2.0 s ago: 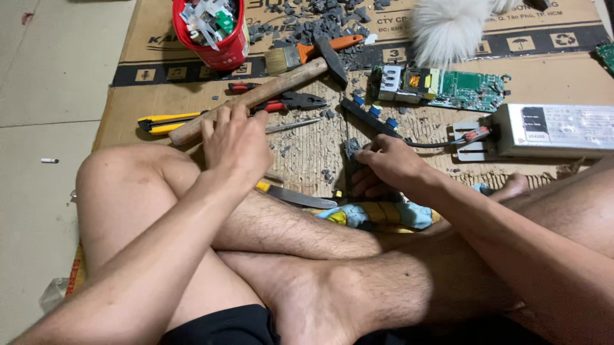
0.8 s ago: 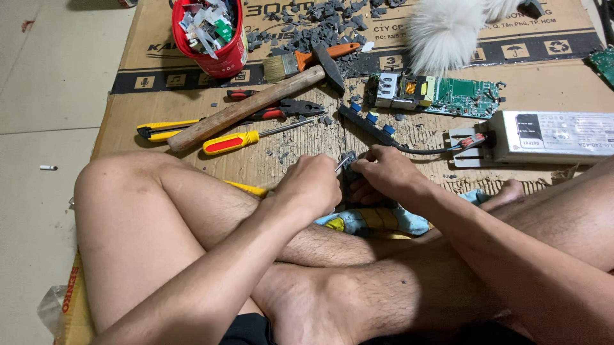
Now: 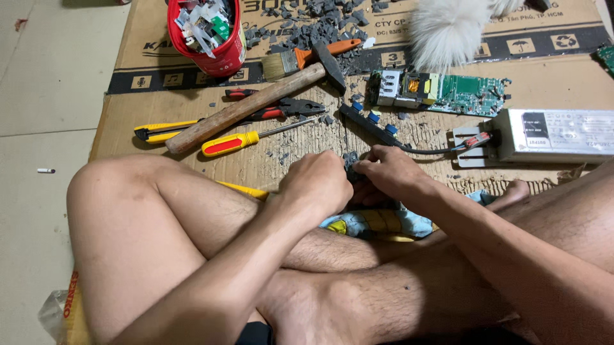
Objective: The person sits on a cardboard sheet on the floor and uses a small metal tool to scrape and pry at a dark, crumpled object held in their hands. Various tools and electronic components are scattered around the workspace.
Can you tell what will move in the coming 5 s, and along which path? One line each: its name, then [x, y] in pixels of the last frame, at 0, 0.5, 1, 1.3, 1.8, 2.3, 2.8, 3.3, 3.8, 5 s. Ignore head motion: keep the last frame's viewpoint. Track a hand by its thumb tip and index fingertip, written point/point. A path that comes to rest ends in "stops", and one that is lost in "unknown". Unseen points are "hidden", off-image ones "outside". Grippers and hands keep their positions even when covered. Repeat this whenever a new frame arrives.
small metal screwdriver with orange handle: hidden hidden hidden hidden hidden hidden hidden [268, 115] hidden [395, 132]
small dark grey coated circuit piece: [351, 163] [351, 163] [351, 163] [350, 163] [352, 156] [353, 156] [356, 159] hidden hidden [423, 134]
black strip with blue components and cable: [369, 125] [369, 125] [369, 125] [369, 125] [369, 125] [369, 125] [369, 125] [360, 129] [395, 96] [415, 93]
silver LED driver casing: [555, 136] [555, 136] [555, 136] [555, 136] [555, 136] [555, 136] [555, 136] [555, 136] [555, 136] [600, 48]
left hand: [335, 189]/[337, 174] [330, 183]/[340, 169] [329, 181]/[339, 167] [331, 182]/[340, 168] [346, 185]/[342, 185] [355, 170]/[347, 185] [343, 171]/[342, 173] [241, 135]/[248, 125] [327, 138]/[330, 134] [424, 121]/[418, 138]
right hand: [352, 167]/[357, 172] [345, 170]/[351, 175] [356, 164]/[357, 172] [353, 164]/[354, 173] [353, 168]/[358, 171] [353, 164]/[361, 164] [355, 165]/[363, 169] [371, 150]/[374, 149] [427, 113]/[439, 113] [571, 92]/[612, 57]

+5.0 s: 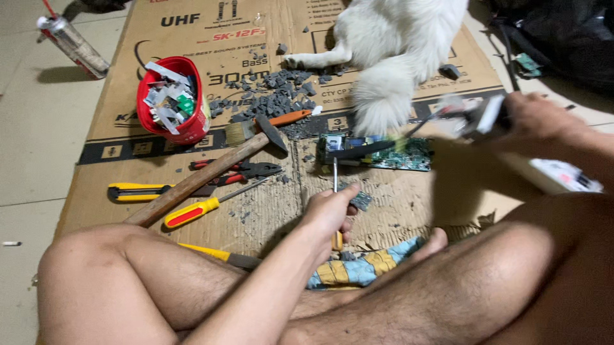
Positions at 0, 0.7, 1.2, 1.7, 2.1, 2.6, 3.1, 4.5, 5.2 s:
small metal screwdriver with orange handle: [336, 196] [305, 201] [295, 216] [299, 224] [302, 231] hidden hidden hidden hidden
small dark grey coated circuit piece: [357, 198] [326, 210] [316, 224] [312, 226] [321, 215] [324, 211] stops
black strip with blue components and cable: [363, 149] [405, 127] [442, 108] stops
silver LED driver casing: [494, 117] [498, 126] [502, 135] stops
left hand: [356, 189]/[355, 201] [323, 198]/[323, 212] [314, 213]/[314, 228] [316, 237]/[311, 239] [298, 245]/[303, 232] [311, 249]/[316, 236] [309, 230]/[315, 224] [305, 253]/[311, 236] [309, 244]/[311, 227]
right hand: [481, 150]/[508, 121] [374, 18]/[345, 47] [351, 170]/[353, 167] [316, 225]/[314, 232] [317, 222]/[321, 219] [324, 218]/[327, 218] [321, 220]/[325, 218] [329, 214]/[331, 217] [332, 213]/[334, 215]

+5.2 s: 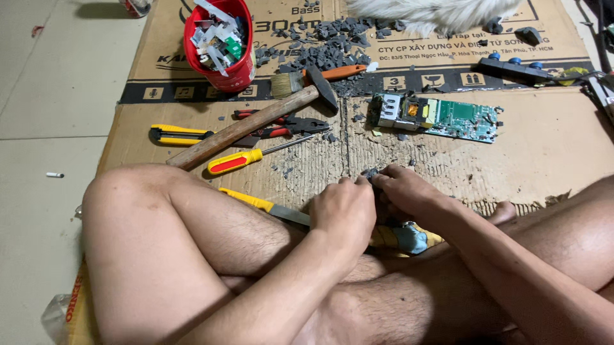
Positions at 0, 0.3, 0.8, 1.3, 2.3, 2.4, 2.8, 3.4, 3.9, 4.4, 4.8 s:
left hand: [357, 201]/[357, 186] [353, 183]/[355, 183] [351, 206]/[358, 193] [353, 194]/[361, 195] [345, 206]/[354, 196] [343, 205]/[352, 195] [343, 208]/[351, 192] [344, 207]/[352, 195] [345, 202]/[352, 191] [351, 207]/[356, 195] [354, 212]/[359, 196]
right hand: [376, 175]/[375, 180] [376, 176]/[377, 180] [374, 176]/[375, 181] [372, 177]/[375, 187] [373, 182]/[377, 182] [369, 188]/[376, 185] [368, 187]/[376, 185] [369, 186]/[377, 184] [368, 186]/[377, 184] [366, 188]/[377, 185] [379, 179]/[388, 180]

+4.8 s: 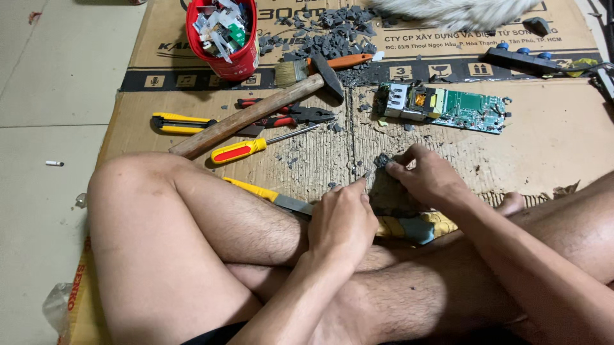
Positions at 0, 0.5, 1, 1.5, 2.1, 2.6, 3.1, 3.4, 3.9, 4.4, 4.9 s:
small dark grey coated circuit piece: [383, 162] [384, 168] [403, 159] [383, 172] [383, 172] [376, 176] [371, 175] [368, 177] stops
left hand: [362, 201]/[366, 186] [361, 207]/[365, 192] [357, 199]/[362, 186] [361, 204]/[368, 192] [361, 208]/[367, 195] [365, 219]/[365, 198] [348, 205]/[355, 196] [348, 197]/[354, 192] [354, 202]/[358, 195] [355, 209]/[361, 198] [363, 215]/[361, 200]
right hand: [385, 169]/[393, 170] [381, 174]/[393, 169] [397, 174]/[403, 154] [380, 182]/[380, 167] [385, 182]/[387, 169] [388, 185]/[389, 172] [367, 186]/[371, 172] [367, 185]/[370, 173] [366, 187]/[369, 174] [371, 190]/[371, 175] [371, 184]/[371, 172]

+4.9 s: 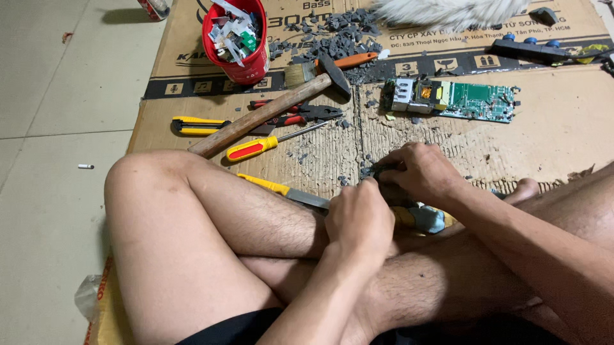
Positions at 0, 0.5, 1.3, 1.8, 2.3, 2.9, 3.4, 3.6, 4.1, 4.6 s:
small metal screwdriver with orange handle: hidden hidden hidden [365, 176] [378, 177] [373, 177] [371, 180] [372, 178] hidden hidden
left hand: [372, 204]/[370, 191] [372, 201]/[369, 184] [365, 192]/[371, 186] [362, 187]/[367, 184] [373, 201]/[379, 188] [366, 200]/[371, 190] [366, 199]/[368, 190] [366, 194]/[370, 191] [366, 207]/[368, 191] [364, 210]/[362, 181]

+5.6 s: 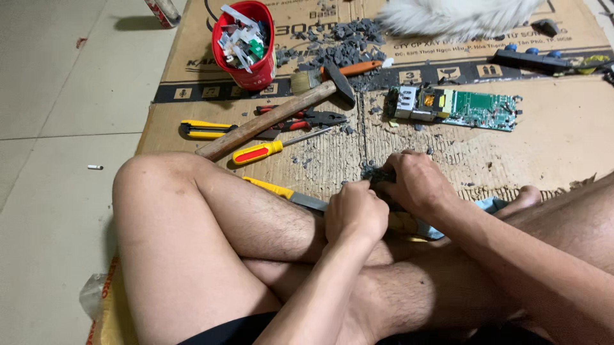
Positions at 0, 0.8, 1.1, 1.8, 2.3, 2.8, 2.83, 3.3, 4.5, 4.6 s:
left hand: [371, 194]/[372, 189] [369, 187]/[371, 182] [366, 188]/[369, 183] [370, 188]/[369, 183] [372, 191]/[374, 197] [370, 186]/[372, 185] [369, 184]/[371, 182] [362, 194]/[362, 195] [352, 183]/[357, 180] [351, 188]/[358, 183]
right hand: [386, 185]/[387, 173] [372, 192]/[386, 181] [372, 191]/[385, 181] [378, 189]/[390, 182] [379, 192]/[388, 183] [377, 187]/[389, 181] [377, 187]/[389, 181] [372, 191]/[386, 181] [374, 189]/[384, 176] [378, 186]/[382, 172]

